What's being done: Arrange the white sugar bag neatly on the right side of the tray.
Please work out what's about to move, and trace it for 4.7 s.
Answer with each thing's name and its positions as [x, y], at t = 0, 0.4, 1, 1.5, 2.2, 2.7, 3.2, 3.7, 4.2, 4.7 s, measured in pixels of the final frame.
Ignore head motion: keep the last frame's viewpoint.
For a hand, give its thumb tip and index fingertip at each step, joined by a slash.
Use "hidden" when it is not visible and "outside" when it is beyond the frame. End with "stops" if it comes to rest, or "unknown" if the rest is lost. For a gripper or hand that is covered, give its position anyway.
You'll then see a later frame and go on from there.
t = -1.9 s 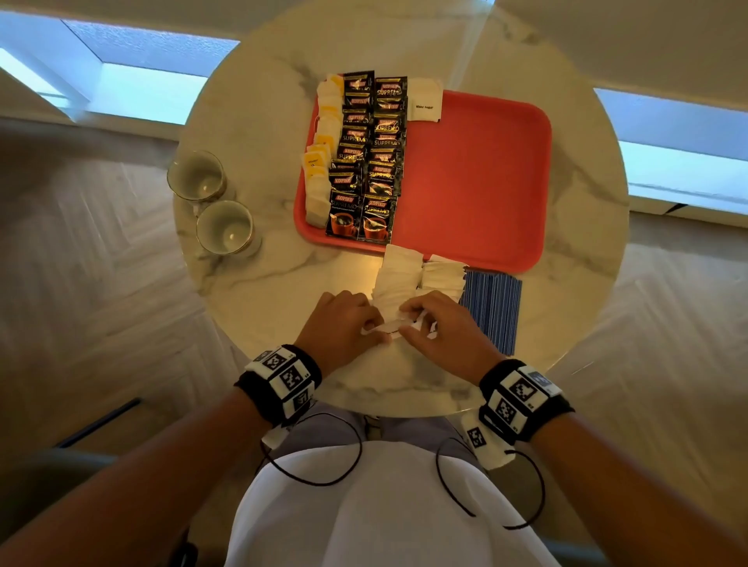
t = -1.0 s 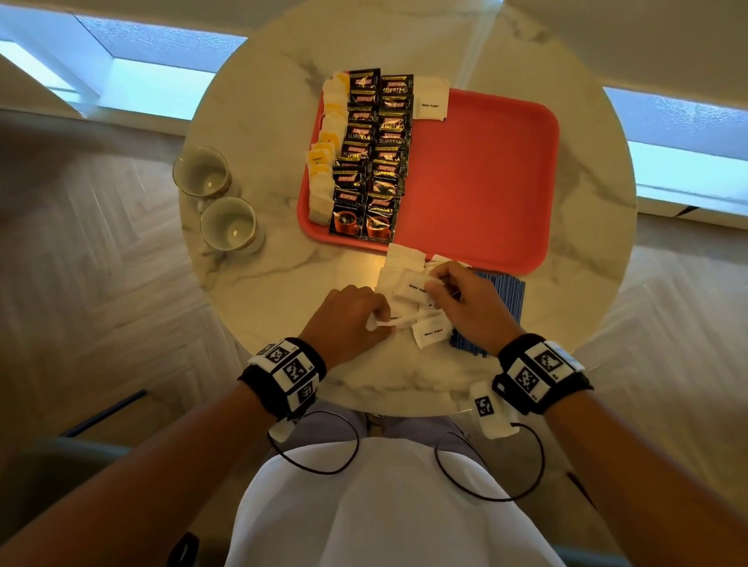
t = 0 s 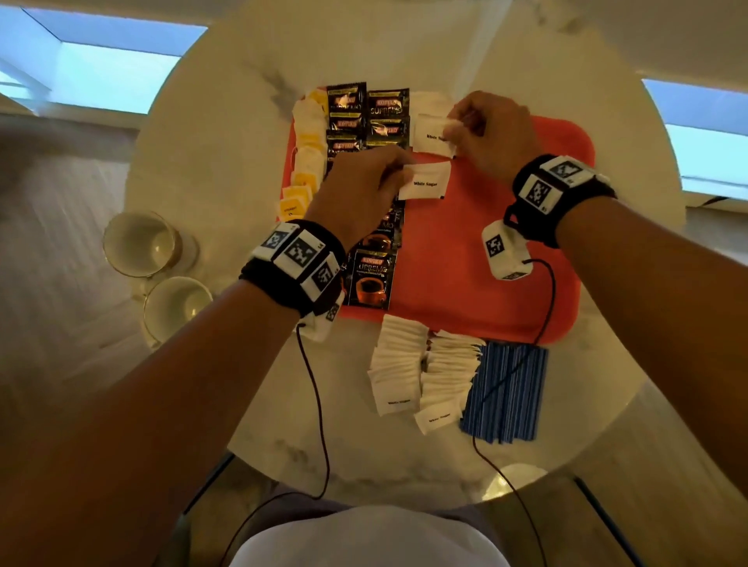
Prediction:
white sugar packet: [424, 181] [426, 170] [435, 150] [430, 151] [430, 151] [430, 151] [430, 151] [430, 151] [430, 151] hidden
white sugar packet: [397, 399] [397, 399] [397, 399] [397, 399] [397, 399] [395, 396] [416, 377] [421, 349] [450, 201] [430, 163]
white sugar packet: hidden hidden hidden hidden hidden hidden [395, 405] [394, 404] [415, 271] [421, 223]
left hand: [407, 166]/[410, 158] [409, 158]/[412, 150] [400, 178]/[399, 173] [394, 219]/[393, 210] [397, 433]/[389, 394] [392, 424]/[375, 400] [401, 421]/[382, 391] [396, 415]/[385, 400] [398, 267]/[406, 248] [407, 217]/[411, 208]
right hand: [450, 124]/[453, 122] [460, 100]/[464, 117] [456, 152]/[460, 134] [465, 145]/[470, 136] [446, 399]/[444, 398] [420, 420]/[413, 399] [431, 391]/[429, 390] [439, 369]/[438, 354] [472, 209]/[477, 199] [444, 160]/[452, 151]

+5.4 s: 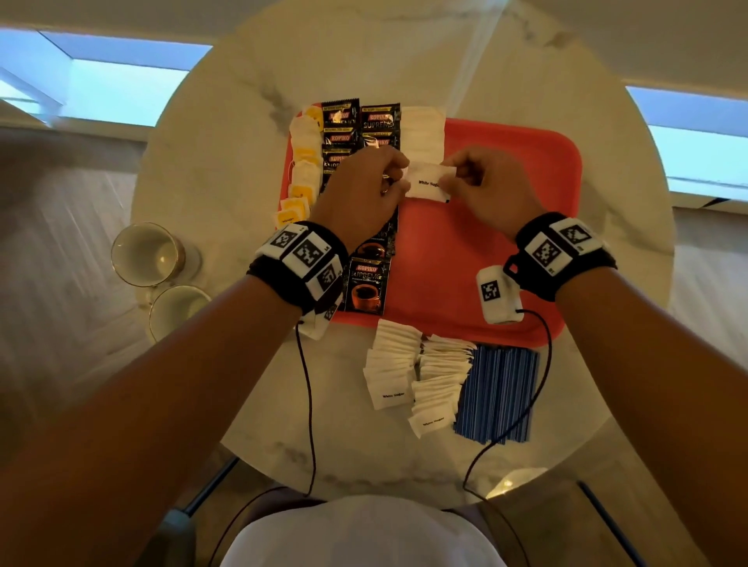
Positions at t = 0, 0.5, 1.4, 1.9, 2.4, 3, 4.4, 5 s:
white sugar packet: [429, 181] [420, 182] [420, 200] [420, 200] [420, 200] [420, 200] hidden hidden
white sugar packet: [392, 392] [392, 392] [392, 392] [389, 365] [404, 354] [423, 286] hidden hidden
white sugar packet: hidden hidden hidden [391, 397] [391, 397] [389, 345] [426, 200] [418, 205]
left hand: [407, 179]/[405, 160] [376, 241]/[376, 228] [392, 407]/[377, 382] [377, 386]/[369, 373] [392, 405]/[375, 385] [375, 349]/[369, 345] [397, 197]/[392, 188] [370, 271]/[367, 262]
right hand: [444, 176]/[442, 168] [436, 177]/[446, 162] [429, 395]/[427, 393] [395, 384]/[392, 380] [411, 371]/[413, 366] [437, 303]/[435, 290] [443, 196]/[441, 184] [435, 203]/[444, 188]

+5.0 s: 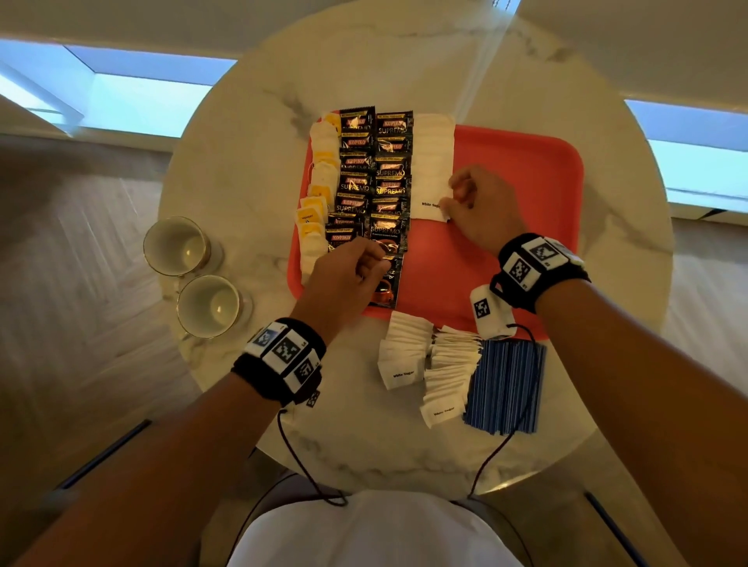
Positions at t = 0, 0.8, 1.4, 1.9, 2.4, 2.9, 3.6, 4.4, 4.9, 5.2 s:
white sugar packet: [430, 203] [433, 219] [433, 219] [433, 219] [433, 219] hidden hidden hidden hidden hidden
white sugar packet: [402, 372] [403, 374] [407, 357] [421, 353] [437, 318] [436, 222] hidden hidden hidden hidden
white sugar packet: hidden hidden [400, 376] [400, 376] [394, 357] [418, 286] [431, 226] [426, 227] [427, 236] [427, 236]
left hand: [386, 264]/[382, 256] [405, 388]/[390, 368] [400, 378]/[385, 356] [399, 385]/[387, 357] [393, 367]/[385, 356] [404, 280]/[408, 272] [419, 214]/[422, 208] [398, 310]/[396, 301] [399, 377]/[390, 352] [393, 377]/[388, 360]
right hand: [445, 203]/[454, 189] [445, 352]/[439, 345] [419, 355]/[417, 358] [437, 353]/[433, 352] [452, 323]/[450, 321] [450, 220]/[455, 212] [445, 227]/[447, 226] [445, 223]/[456, 224] [454, 334]/[456, 337] [434, 370]/[430, 357]

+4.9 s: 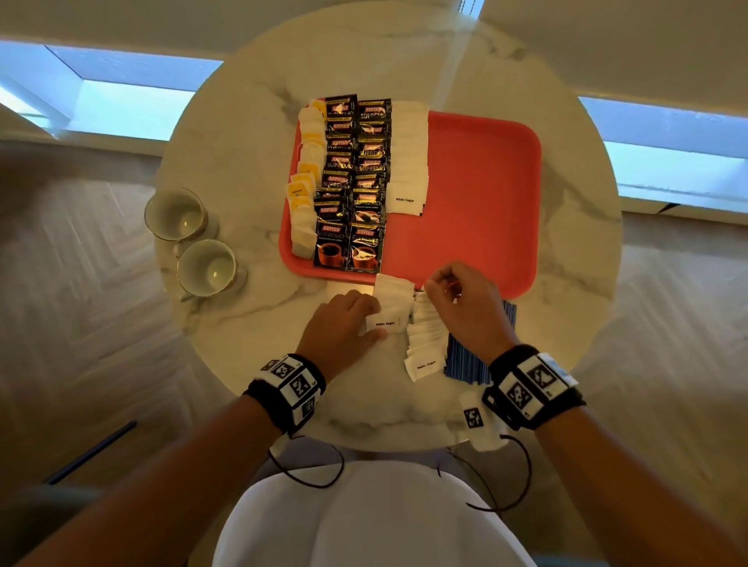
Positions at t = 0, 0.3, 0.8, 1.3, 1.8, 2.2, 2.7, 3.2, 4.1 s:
white sugar packet: [385, 321] [386, 318] [400, 305] [410, 293] [414, 219] [402, 209] hidden hidden hidden
white sugar packet: hidden hidden [387, 318] [386, 320] [388, 277] [391, 255] [406, 211] [400, 215] [402, 219]
left hand: [384, 333]/[375, 312] [378, 332]/[373, 319] [386, 332]/[377, 302] [386, 328]/[378, 311] [376, 275]/[377, 270] [378, 247]/[382, 238] [396, 200]/[398, 194] [374, 277]/[375, 265] [373, 318]/[371, 307]
right hand: [431, 284]/[433, 287] [414, 319]/[410, 306] [412, 299]/[411, 306] [420, 295]/[420, 296] [423, 220]/[427, 209] [407, 208]/[416, 197] [419, 214]/[421, 214] [410, 217]/[420, 212] [404, 298]/[403, 287]

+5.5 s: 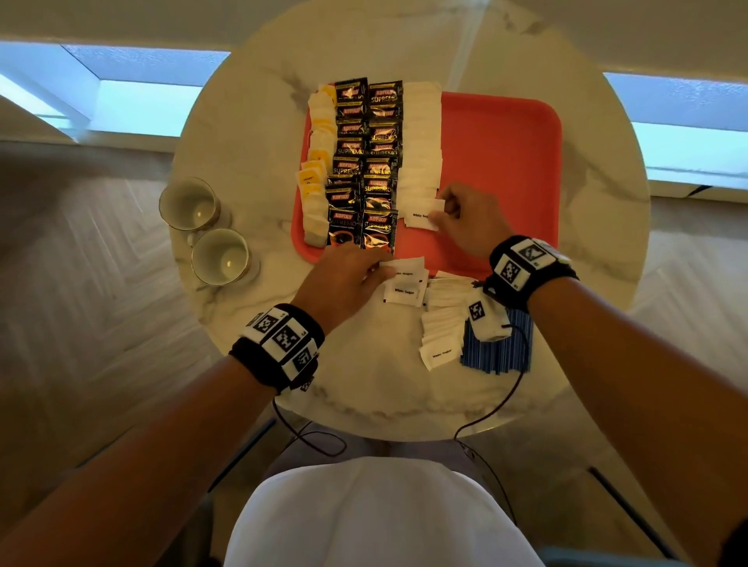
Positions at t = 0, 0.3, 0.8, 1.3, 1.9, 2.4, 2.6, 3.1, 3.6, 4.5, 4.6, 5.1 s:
white sugar packet: [403, 269] [403, 254] [428, 198] [418, 221] [419, 223] [419, 223] [419, 223] [419, 223] hidden hidden hidden hidden
white sugar packet: [403, 291] [403, 291] [403, 291] [403, 291] [403, 291] [397, 281] [404, 258] [438, 238] [418, 231] hidden hidden hidden
white sugar packet: hidden hidden hidden hidden hidden hidden [406, 285] [407, 282] [398, 286] [417, 245] stops
left hand: [390, 269]/[390, 260] [392, 253]/[390, 242] [413, 195]/[410, 190] [391, 279]/[390, 262] [405, 305]/[401, 274] [396, 288]/[390, 273] [405, 266]/[397, 257] [403, 274]/[400, 265] [389, 276]/[392, 272] [395, 234]/[397, 225] [386, 248]/[388, 239] [397, 290]/[400, 282]
right hand: [433, 214]/[438, 205] [424, 214]/[435, 201] [436, 201]/[437, 201] [424, 223]/[433, 213] [456, 230]/[457, 229] [439, 254]/[428, 249] [411, 265]/[413, 260] [450, 241]/[449, 239] [431, 233]/[436, 227] [428, 238]/[431, 236] [425, 243]/[431, 238] [439, 234]/[448, 235]

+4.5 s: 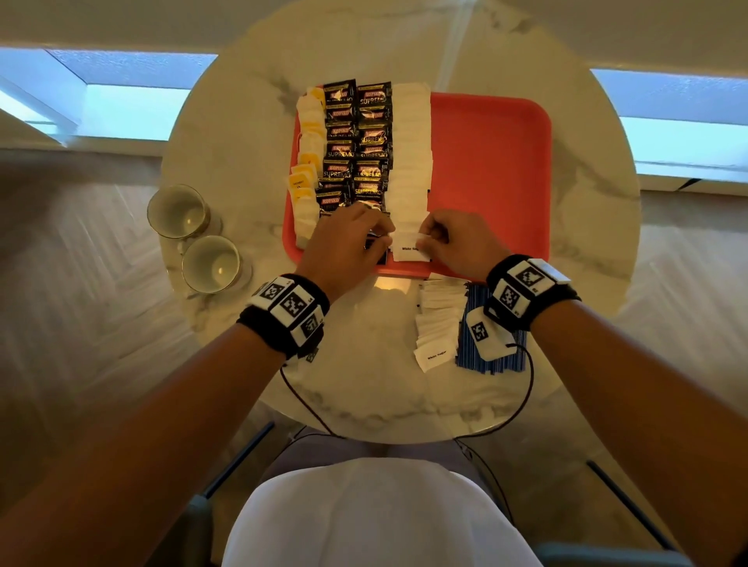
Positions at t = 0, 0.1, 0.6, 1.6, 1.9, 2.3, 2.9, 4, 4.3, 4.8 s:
white sugar packet: [435, 354] [435, 354] [435, 354] [435, 354] [436, 354] [459, 335] [465, 261] [451, 104] [452, 90] [452, 90]
white sugar packet: hidden hidden hidden hidden hidden [437, 352] [434, 304] [444, 147] [444, 124] [454, 113]
left hand: [387, 237]/[389, 228] [379, 251]/[380, 242] [391, 293]/[394, 284] [429, 363]/[421, 348] [427, 358]/[418, 348] [436, 364]/[421, 335] [423, 309]/[420, 294] [430, 141]/[430, 138] [433, 119]/[430, 115] [429, 124]/[429, 114]
right hand: [420, 240]/[424, 238] [418, 245]/[424, 240] [431, 236]/[441, 237] [466, 344]/[469, 349] [446, 358]/[445, 356] [469, 332]/[471, 332] [480, 262]/[476, 262] [464, 99]/[469, 90] [470, 104]/[456, 100] [466, 107]/[466, 104]

